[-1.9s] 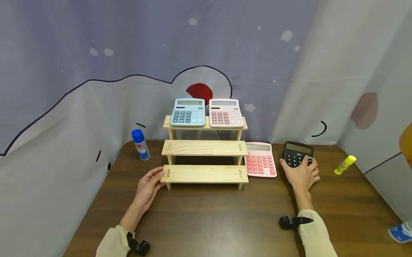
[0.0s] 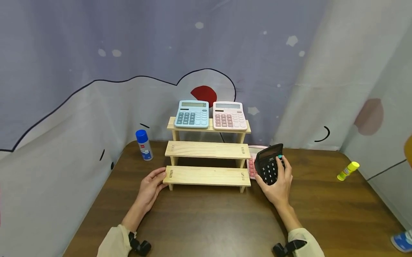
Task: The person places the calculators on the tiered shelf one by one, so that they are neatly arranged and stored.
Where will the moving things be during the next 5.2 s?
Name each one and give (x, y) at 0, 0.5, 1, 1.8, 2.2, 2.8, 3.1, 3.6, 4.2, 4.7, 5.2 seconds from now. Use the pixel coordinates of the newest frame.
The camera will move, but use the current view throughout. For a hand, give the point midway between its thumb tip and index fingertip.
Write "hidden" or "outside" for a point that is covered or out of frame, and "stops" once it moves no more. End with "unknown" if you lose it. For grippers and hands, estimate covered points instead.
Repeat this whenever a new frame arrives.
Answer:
black calculator: (268, 164) (260, 170) (255, 172) (227, 167) (215, 157) (202, 153) (197, 152) (197, 154) (196, 153) (191, 152) (190, 152)
right hand: (263, 165) (254, 171) (250, 174) (221, 170) (210, 161) (196, 156) (191, 154) (190, 160) (185, 162) stops

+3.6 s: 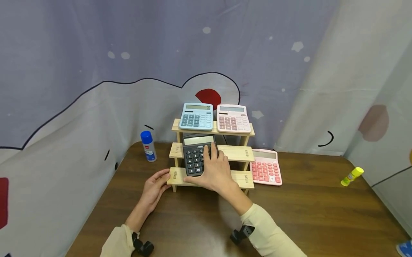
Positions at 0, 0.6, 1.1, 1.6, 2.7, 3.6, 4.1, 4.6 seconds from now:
black calculator: (201, 156) (200, 155) (194, 154) stops
right hand: (194, 161) (188, 163) (186, 163) (185, 163) (184, 164) (182, 166) stops

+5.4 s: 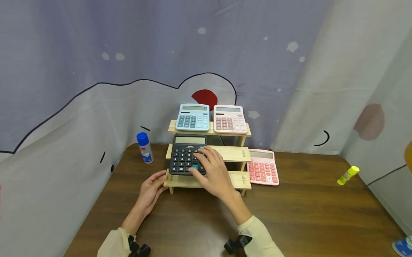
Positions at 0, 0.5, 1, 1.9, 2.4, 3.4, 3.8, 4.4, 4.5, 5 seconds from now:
pink calculator with bright pink keys: (262, 168) (262, 168) (262, 168) (262, 167) (262, 167) (263, 167) (268, 162) (264, 153) (261, 156) (247, 168)
right hand: (191, 161) (237, 143) (265, 149) (255, 161) (255, 164) (254, 166) (260, 161) (253, 155) (251, 157) (236, 171)

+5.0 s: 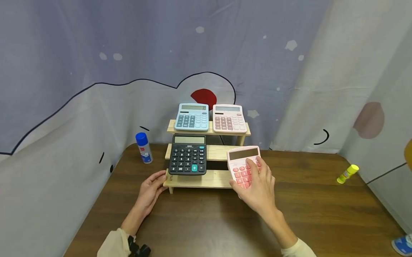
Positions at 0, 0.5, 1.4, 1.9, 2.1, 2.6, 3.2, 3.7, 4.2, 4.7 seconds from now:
pink calculator with bright pink keys: (246, 168) (235, 183) (230, 183) stops
right hand: (236, 170) (225, 186) (221, 186) (217, 187) (218, 191) (216, 196) (214, 196) stops

